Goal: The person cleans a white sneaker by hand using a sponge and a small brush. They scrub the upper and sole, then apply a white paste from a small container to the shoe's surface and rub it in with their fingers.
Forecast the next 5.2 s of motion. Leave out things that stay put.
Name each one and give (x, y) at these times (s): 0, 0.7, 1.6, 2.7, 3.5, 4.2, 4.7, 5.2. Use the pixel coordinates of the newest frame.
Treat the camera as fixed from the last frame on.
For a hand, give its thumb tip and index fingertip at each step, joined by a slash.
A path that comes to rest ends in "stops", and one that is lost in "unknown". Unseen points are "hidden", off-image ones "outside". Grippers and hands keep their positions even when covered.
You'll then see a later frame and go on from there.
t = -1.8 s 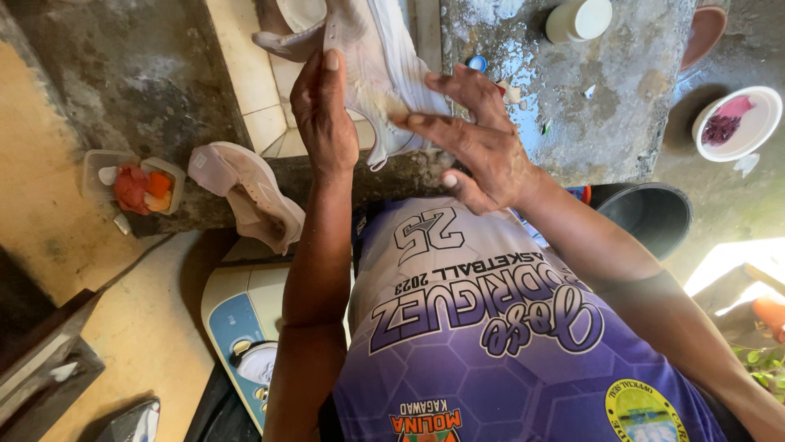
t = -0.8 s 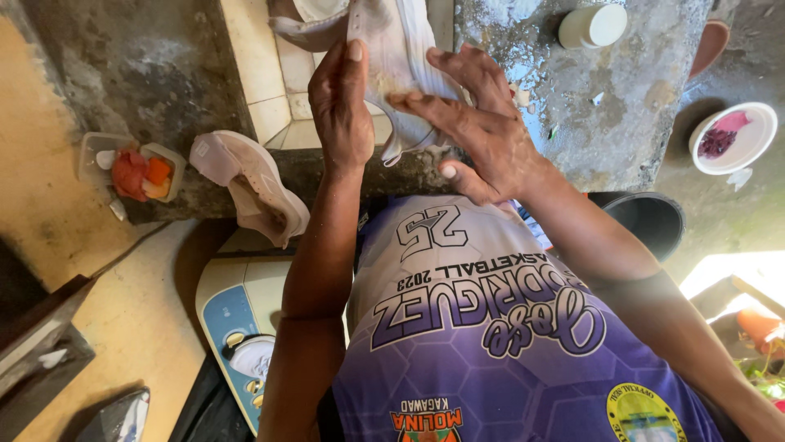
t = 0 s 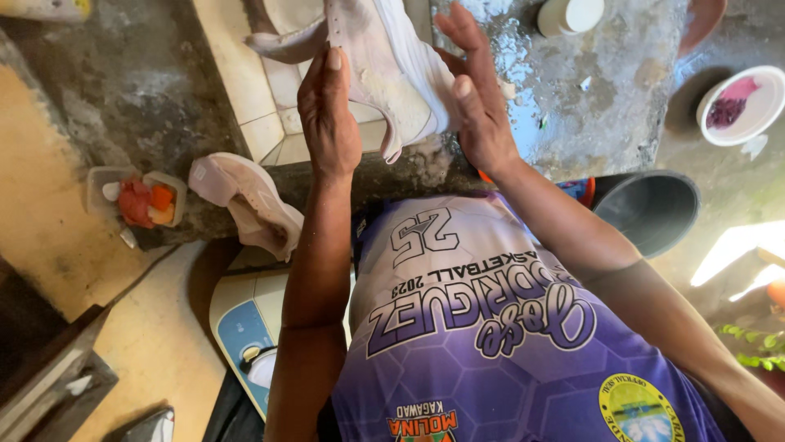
white sneaker: (380, 55) (376, 47) (370, 43) (377, 35) (368, 45) (360, 53) (243, 120) (265, 94)
left hand: (331, 59)/(356, 37) (337, 91)/(342, 59) (331, 74)/(339, 36) (328, 54)/(331, 19) (316, 61)/(333, 34) (311, 71)/(312, 44) (228, 162)/(233, 141) (239, 133)/(255, 110)
right hand: (468, 86)/(465, 17) (482, 116)/(477, 35) (435, 174)/(426, 98) (432, 174)/(415, 95) (411, 183)/(384, 119) (417, 182)/(393, 116) unknown

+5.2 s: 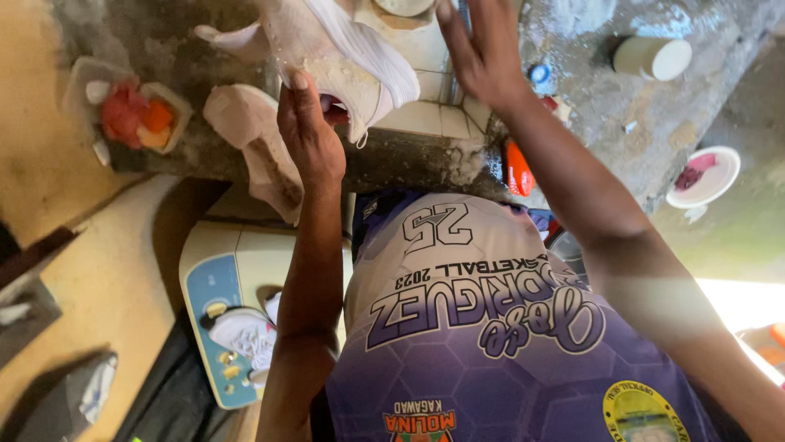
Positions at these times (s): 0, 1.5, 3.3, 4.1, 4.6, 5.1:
white sneaker: (329, 47) (419, 24) (416, 65) (325, 71) (392, 31) (390, 32)
left hand: (295, 83)/(310, 61) (384, 55)/(408, 36) (359, 98)/(380, 61) (281, 108)/(299, 81) (339, 65)/(370, 75) (343, 56)/(374, 74)
right hand: (444, 13)/outside (453, 156)/(468, 93) (498, 142)/(503, 35) unknown

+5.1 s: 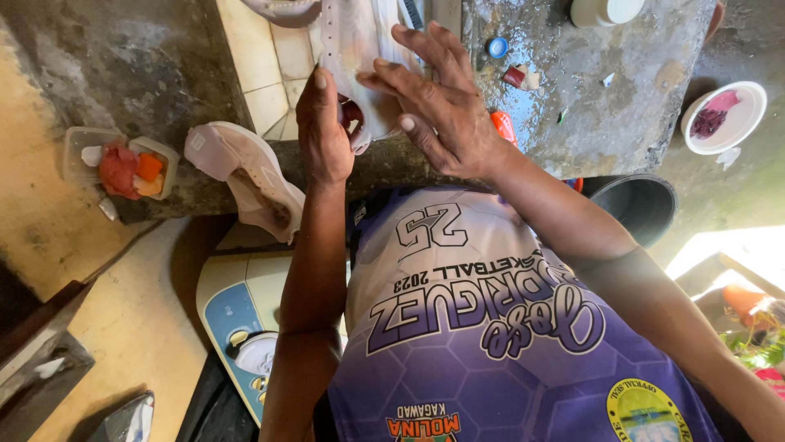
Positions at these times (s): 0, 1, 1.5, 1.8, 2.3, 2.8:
white sneaker: (359, 43) (376, 41) (376, 44) (376, 42) (377, 40) (387, 48)
left hand: (314, 74)/(350, 86) (317, 68)/(339, 46) (314, 58)/(341, 27) (311, 51)/(347, 32) (307, 44)/(339, 24) (309, 49)/(332, 20)
right hand: (405, 117)/(386, 64) (419, 135)/(399, 72) (410, 171)/(378, 121) (430, 151)/(409, 79) (426, 155)/(405, 84) (401, 189)/(384, 131)

